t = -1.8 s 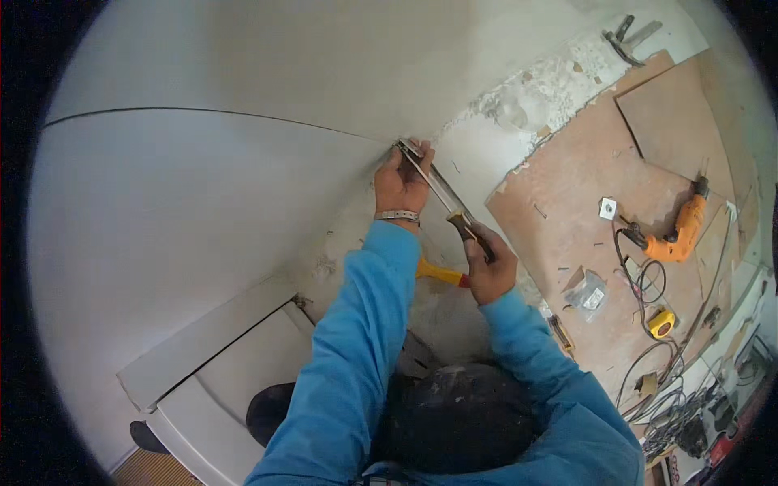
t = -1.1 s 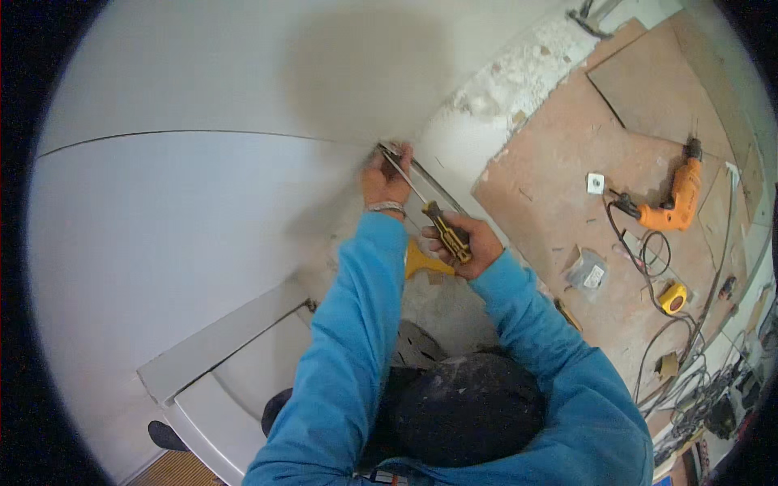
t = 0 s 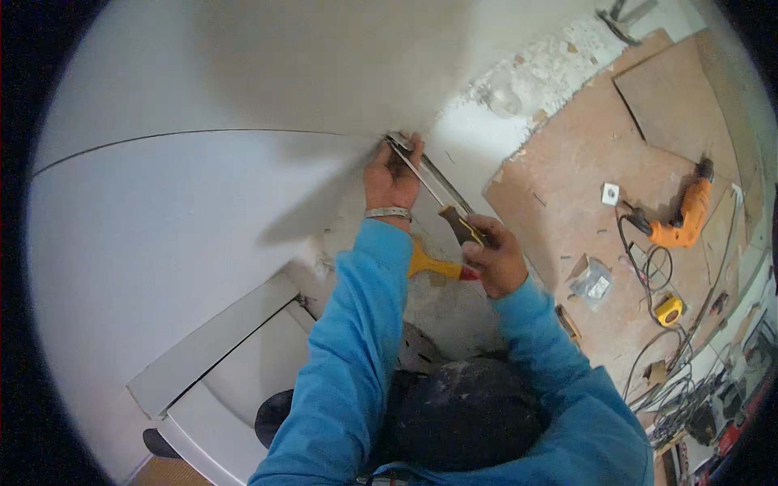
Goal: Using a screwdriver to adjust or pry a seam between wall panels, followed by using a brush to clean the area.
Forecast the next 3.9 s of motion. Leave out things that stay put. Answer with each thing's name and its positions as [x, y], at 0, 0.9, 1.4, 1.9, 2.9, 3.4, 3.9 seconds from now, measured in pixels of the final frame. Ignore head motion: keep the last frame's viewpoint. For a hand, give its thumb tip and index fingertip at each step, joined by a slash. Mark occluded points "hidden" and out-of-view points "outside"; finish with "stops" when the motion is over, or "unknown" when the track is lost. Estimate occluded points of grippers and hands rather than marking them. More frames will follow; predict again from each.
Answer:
right hand: [472, 236]/[462, 219] [451, 238]/[455, 218] [461, 222]/[445, 224] [467, 219]/[452, 220] [471, 250]/[474, 228] [451, 242]/[451, 220] [455, 222]/[448, 213]

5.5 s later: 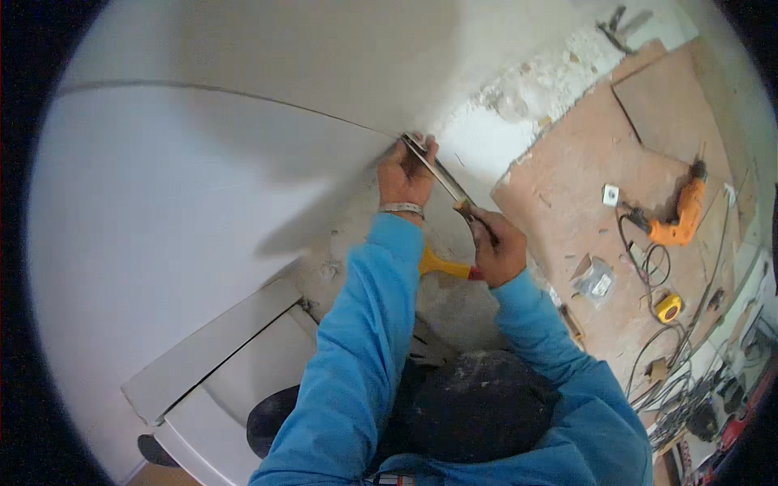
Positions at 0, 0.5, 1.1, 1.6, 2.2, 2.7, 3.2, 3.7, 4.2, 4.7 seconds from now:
yellow and black screwdriver: [457, 200] [459, 198] [457, 199] [455, 201] [456, 202] [458, 199] [460, 196] [450, 203] [590, 276] [558, 269]
left hand: [401, 140]/[412, 135] [413, 144]/[420, 136] [404, 141]/[412, 135] [402, 143]/[411, 137] [399, 142]/[404, 136] [403, 143]/[407, 137] [400, 142]/[405, 138] [396, 140]/[402, 135] [554, 203]/[538, 198] [522, 191]/[528, 191]
right hand: [481, 222]/[476, 205] [487, 220]/[487, 209] [478, 225]/[480, 206] [477, 223]/[476, 214] [478, 219]/[468, 216] [475, 216]/[471, 200] [474, 220]/[476, 206] [474, 212]/[457, 216] [601, 302]/[592, 291] [569, 297]/[571, 279]

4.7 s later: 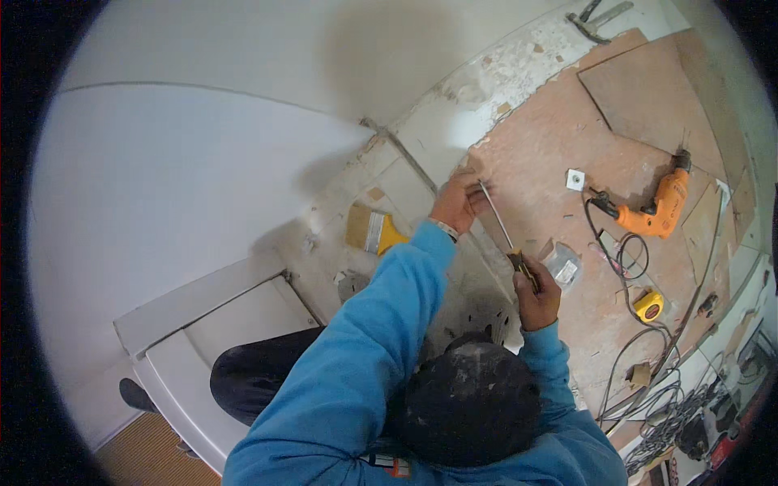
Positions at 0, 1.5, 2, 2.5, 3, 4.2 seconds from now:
yellow and black screwdriver: [511, 245] [416, 179] [424, 179] [413, 177] stops
left hand: [474, 170]/[482, 171] [388, 144]/[401, 146] [399, 149]/[412, 155] [387, 147]/[399, 151] [392, 146]/[403, 149] [394, 143]/[408, 146]
right hand: [521, 274]/[526, 258] [427, 203]/[433, 189] [493, 207]/[483, 206] [486, 204]/[472, 213] [484, 211]/[477, 215] [435, 201]/[435, 188]

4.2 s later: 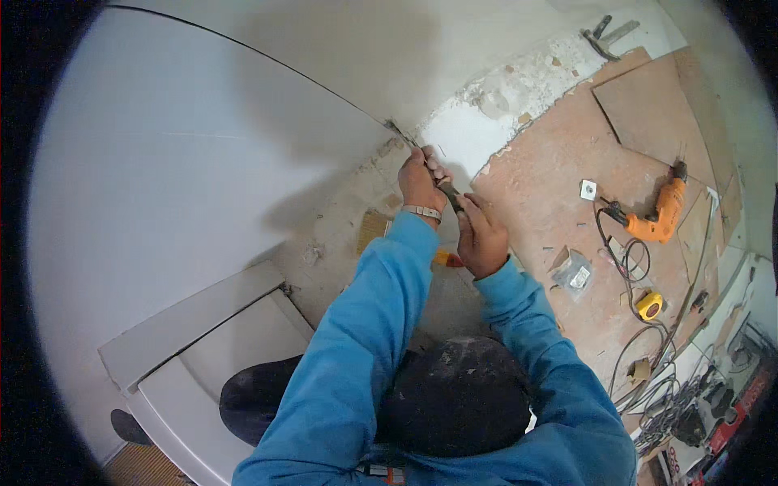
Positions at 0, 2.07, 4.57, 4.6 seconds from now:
right hand: [466, 212]/[467, 199] [457, 215]/[446, 208] [461, 196]/[459, 193] [460, 195]/[458, 192]

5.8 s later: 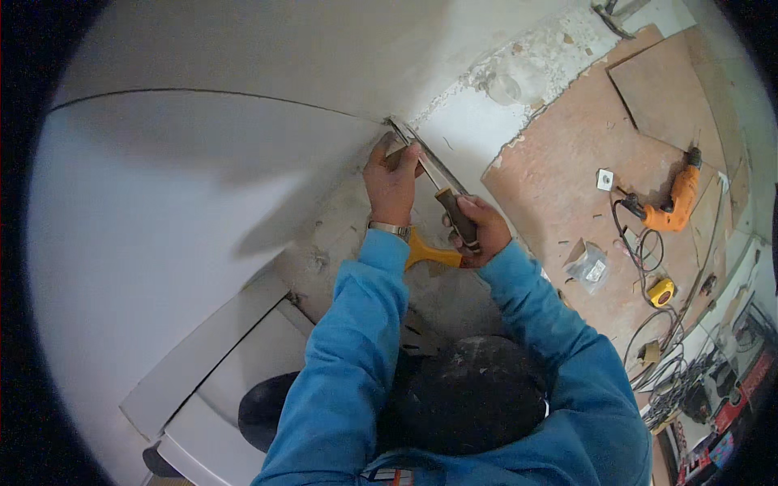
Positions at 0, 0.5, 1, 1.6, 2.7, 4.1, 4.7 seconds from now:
yellow and black screwdriver: [439, 190] [435, 187] [446, 181] stops
left hand: [412, 146]/[405, 136] [380, 128]/[396, 121] [387, 129]/[403, 117] [392, 125]/[403, 115] [402, 129]/[405, 121] [400, 127]/[411, 119] [402, 122]/[411, 119]
right hand: [463, 202]/[453, 199] [453, 213]/[456, 195] [460, 195]/[455, 193] [461, 202]/[462, 180] [471, 218]/[476, 187] [476, 213]/[453, 201] [466, 215]/[471, 191]

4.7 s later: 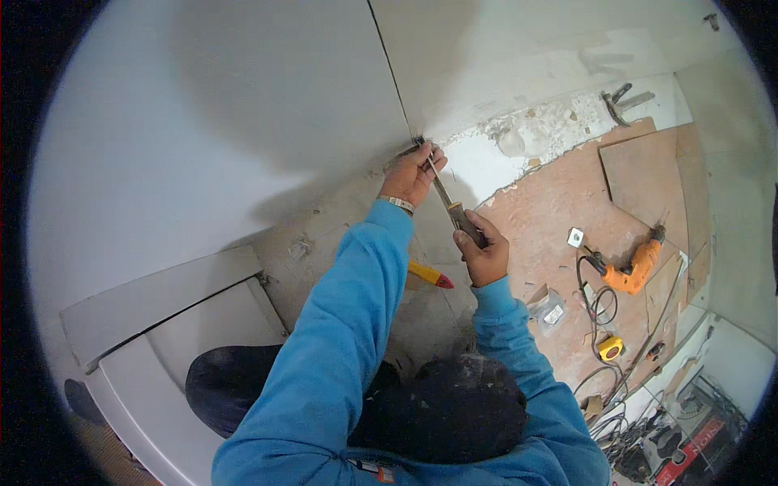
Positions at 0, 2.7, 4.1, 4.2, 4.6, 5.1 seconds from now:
left hand: [425, 143]/[431, 144] [422, 148]/[427, 148] [420, 159]/[429, 162] [426, 164]/[434, 168] stops
right hand: [458, 235]/[466, 217] [461, 223]/[452, 214] [461, 222]/[460, 213] [464, 221]/[460, 211] [457, 226]/[454, 217] [450, 232]/[453, 220]

